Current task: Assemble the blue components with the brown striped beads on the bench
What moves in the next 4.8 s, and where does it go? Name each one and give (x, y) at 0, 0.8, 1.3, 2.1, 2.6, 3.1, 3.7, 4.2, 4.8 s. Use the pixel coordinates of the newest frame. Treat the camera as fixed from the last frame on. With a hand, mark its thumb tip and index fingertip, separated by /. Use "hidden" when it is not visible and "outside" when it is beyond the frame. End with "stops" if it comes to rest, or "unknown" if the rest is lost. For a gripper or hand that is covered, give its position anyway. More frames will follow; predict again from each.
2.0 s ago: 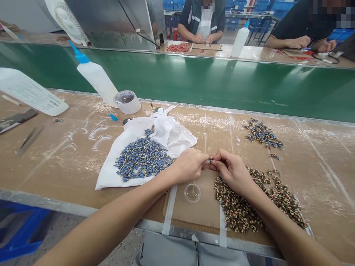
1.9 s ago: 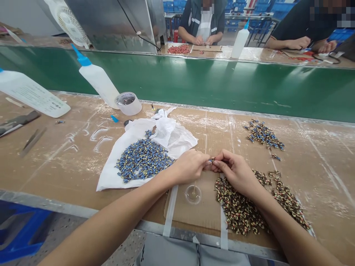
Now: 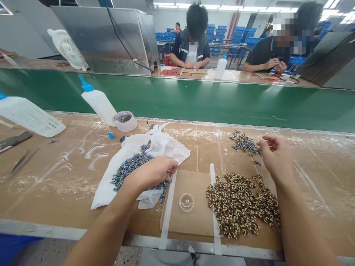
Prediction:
pile of assembled blue and brown pieces: (245, 143) (245, 143) (245, 135) (217, 113) (227, 116) (231, 116) (240, 118) stops
left hand: (166, 177)/(170, 176) (186, 161)/(181, 162) (189, 159)/(187, 161) (182, 166)/(186, 166) (192, 168)/(192, 171) (189, 168)/(194, 172) (194, 167)/(199, 165) (196, 172)/(197, 173) (199, 172)/(192, 172)
right hand: (260, 141)/(261, 138) (211, 161)/(207, 161) (252, 149)/(260, 131) (215, 113)/(217, 111) (227, 138)/(224, 139) (233, 118)/(235, 121) (212, 163)/(210, 170) (191, 190)/(191, 193) (186, 196)/(188, 199)

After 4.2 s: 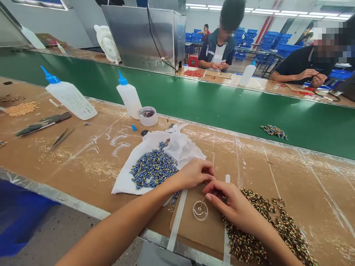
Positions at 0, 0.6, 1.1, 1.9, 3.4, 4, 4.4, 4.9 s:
thin wooden glue pick: (202, 203) (200, 207) (200, 208) (201, 207) (223, 178) (223, 178) stops
left hand: (212, 179)/(213, 180) (216, 179)/(208, 178) (211, 176)/(210, 176) (213, 179)/(211, 178) (221, 188)/(218, 184) stops
right hand: (208, 197)/(207, 199) (201, 202)/(202, 205) (199, 204)/(198, 206) (202, 209)/(204, 215) (228, 176)/(230, 175) (227, 177)/(229, 177) (227, 178)/(229, 178) (225, 181)/(228, 186)

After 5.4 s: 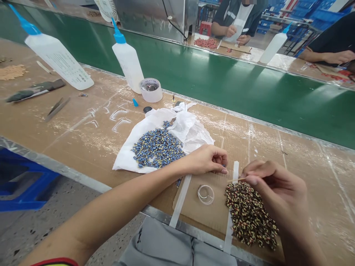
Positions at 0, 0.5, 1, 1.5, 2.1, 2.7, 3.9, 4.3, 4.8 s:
thin wooden glue pick: (237, 180) (207, 190) stops
small blue component: (226, 171) (225, 160) (222, 158) (226, 161) (228, 157) (228, 160) (225, 165) (223, 158) (224, 157)
brown striped bead: hidden hidden hidden (237, 168) (236, 156) (232, 159) (227, 164) (227, 158) (228, 156)
left hand: (228, 174)/(224, 170) (225, 168)/(226, 168) (223, 162)/(223, 161) (229, 164)/(227, 163) (228, 159)/(228, 161) (228, 160)/(225, 163) (223, 164)/(220, 169) (224, 162)/(221, 166) (223, 159)/(220, 164)
right hand: (243, 177)/(251, 181) (222, 187)/(218, 175) (243, 179)/(243, 183) (242, 167)/(238, 170) (238, 159)/(238, 158) (234, 163)/(233, 164) (230, 166)/(230, 170) (233, 160)/(233, 161) (233, 159)/(231, 158)

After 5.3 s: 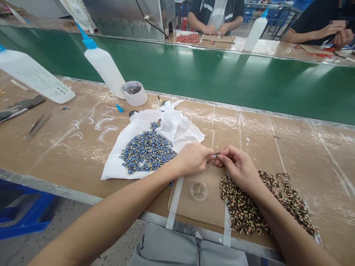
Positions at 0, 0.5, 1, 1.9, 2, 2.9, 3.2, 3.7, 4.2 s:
small blue component: (215, 154) (215, 156) (214, 153) (213, 156) (213, 153) (268, 135) stops
brown striped bead: (218, 153) (217, 154) (217, 151) (215, 154) (215, 152) (266, 132) stops
left hand: (209, 158)/(209, 162) (208, 161)/(208, 165) (212, 157)/(210, 165) (206, 162)/(207, 167) (209, 159)/(210, 165) (168, 141)/(169, 144) (166, 143)/(169, 147) (168, 149)/(170, 149) (189, 138)/(186, 137)
right hand: (218, 155)/(220, 161) (219, 157)/(221, 164) (220, 154)/(218, 156) (215, 157)/(217, 163) (216, 156)/(216, 161) (300, 130)/(293, 130) (295, 128)/(287, 128) (289, 129)/(281, 129) (273, 135)/(264, 132)

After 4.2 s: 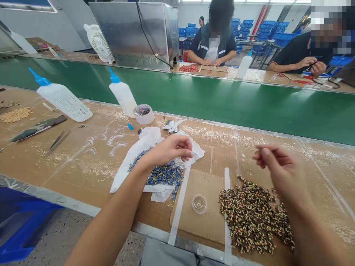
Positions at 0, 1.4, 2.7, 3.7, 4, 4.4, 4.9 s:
thin wooden glue pick: (200, 201) (200, 201) (218, 171) (217, 173) (217, 173) (210, 193) (201, 201)
left hand: (192, 153)/(189, 153) (210, 176)/(210, 174) (215, 181)/(214, 179) (215, 182)/(214, 180) (215, 182)/(214, 180) (213, 182)/(213, 180) (214, 179)/(214, 176)
right hand: (262, 152)/(255, 149) (204, 196)/(203, 205) (224, 170)/(223, 171) (222, 173)/(220, 173) (222, 173)/(221, 173) (217, 190)/(215, 191) (245, 167)/(243, 160)

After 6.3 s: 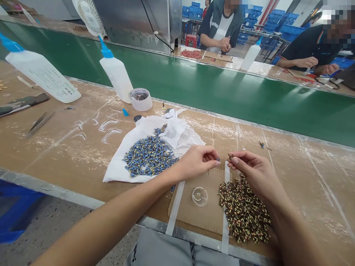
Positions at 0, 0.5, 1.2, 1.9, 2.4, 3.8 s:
small blue component: (219, 160) (220, 159) (217, 165) (218, 160) (217, 159) (263, 143)
brown striped bead: (230, 157) (224, 158) (220, 163) (221, 158) (219, 157) (266, 143)
left hand: (220, 164)/(219, 164) (217, 161)/(219, 163) (213, 163)/(214, 168) (216, 163)/(217, 162) (214, 161)/(211, 166) (174, 149)/(175, 151)
right hand: (232, 159)/(229, 156) (226, 162)/(225, 161) (221, 166)/(224, 170) (222, 162)/(224, 164) (222, 160)/(219, 161) (265, 144)/(267, 144)

